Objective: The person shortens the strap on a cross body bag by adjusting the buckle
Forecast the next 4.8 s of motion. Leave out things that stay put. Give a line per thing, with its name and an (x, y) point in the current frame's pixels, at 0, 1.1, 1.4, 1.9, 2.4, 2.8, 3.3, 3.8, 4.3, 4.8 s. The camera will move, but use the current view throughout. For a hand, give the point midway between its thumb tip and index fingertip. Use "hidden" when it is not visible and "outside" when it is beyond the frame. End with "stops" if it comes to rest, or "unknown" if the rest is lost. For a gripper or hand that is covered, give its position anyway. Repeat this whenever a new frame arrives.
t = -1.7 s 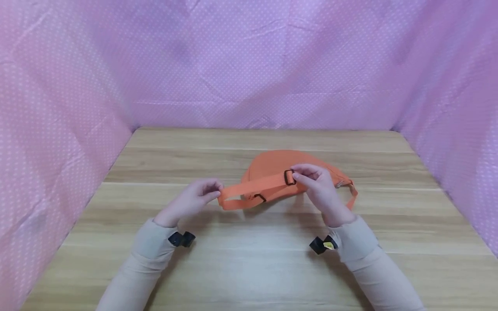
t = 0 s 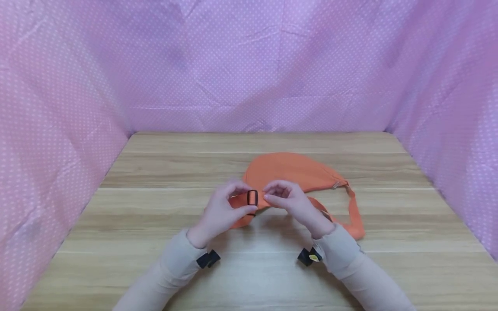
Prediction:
left hand: (253, 201) (246, 214) (250, 214) (249, 212) (252, 210) (251, 210) (253, 212) (253, 213) (256, 211) (256, 202)
right hand: (262, 196) (247, 202) (249, 198) (255, 204) (251, 199) (254, 200) stops

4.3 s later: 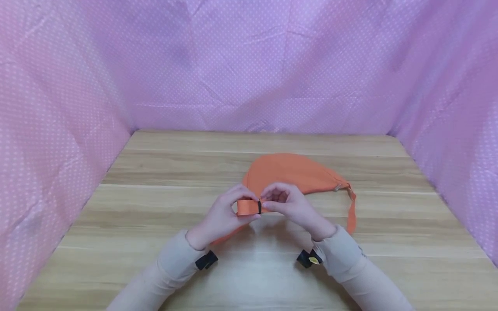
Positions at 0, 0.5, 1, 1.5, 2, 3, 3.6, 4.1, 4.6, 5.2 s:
left hand: (258, 212) (258, 203) (248, 207) (240, 210) (214, 216) (261, 192) (262, 198) (259, 204) (259, 210) (258, 209)
right hand: (260, 203) (257, 201) (267, 195) (270, 191) (280, 183) (262, 188) (262, 190) (273, 202) (270, 209) (261, 206)

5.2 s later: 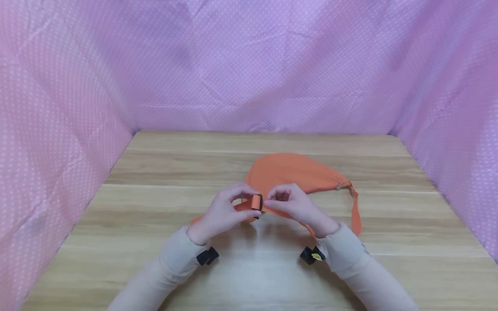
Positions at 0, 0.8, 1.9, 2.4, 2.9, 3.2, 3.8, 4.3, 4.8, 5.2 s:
left hand: (259, 208) (256, 206) (257, 208) (260, 210) (263, 207) (256, 199) (254, 204) (248, 207) (221, 205) (209, 205)
right hand: (262, 206) (268, 204) (267, 199) (261, 202) (261, 201) (267, 190) (274, 183) (277, 184) (288, 179) (288, 180)

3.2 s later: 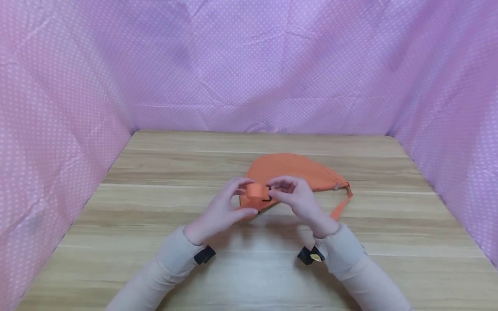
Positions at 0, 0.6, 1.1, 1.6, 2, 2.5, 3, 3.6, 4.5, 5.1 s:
left hand: (254, 199) (252, 204) (246, 206) (218, 205) (207, 205) (234, 193) (257, 199) (258, 201) (254, 203) (255, 207)
right hand: (265, 190) (272, 183) (275, 184) (286, 179) (286, 180) (264, 187) (255, 192) (257, 194) (261, 201) (260, 202)

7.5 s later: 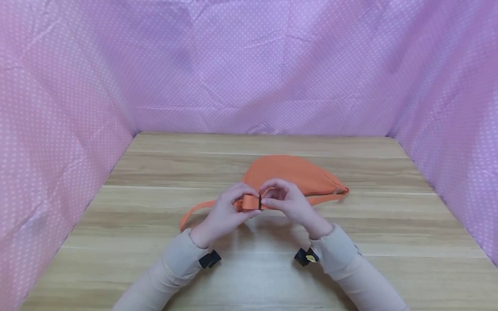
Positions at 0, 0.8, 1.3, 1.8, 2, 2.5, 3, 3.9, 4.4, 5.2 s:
orange cross body bag with strap: (288, 172) (285, 174) (286, 175) (284, 176) (283, 175) (282, 173) (285, 174) (285, 173) (282, 174) (274, 174)
left hand: (258, 207) (259, 205) (257, 205) (243, 207) (234, 207) (216, 208) (236, 203) (263, 204) (257, 199) (262, 209)
right hand: (259, 198) (261, 200) (258, 202) (263, 200) (267, 197) (277, 193) (266, 194) (262, 196) (265, 198) (260, 198)

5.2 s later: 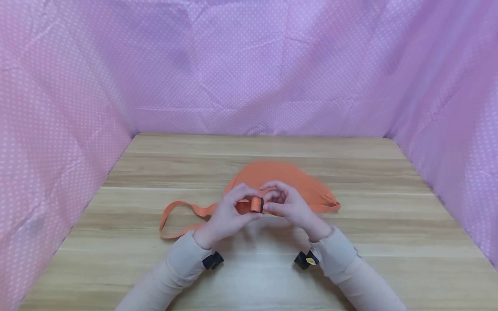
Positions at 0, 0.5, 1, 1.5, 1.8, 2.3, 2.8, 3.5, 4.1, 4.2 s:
left hand: (262, 209) (257, 202) (262, 207) (264, 210) (261, 208) (261, 207) (262, 207) (262, 203) (243, 205) (239, 205)
right hand: (259, 199) (269, 199) (264, 201) (264, 202) (271, 201) (269, 201) (266, 200) (261, 203) (264, 206) (264, 207)

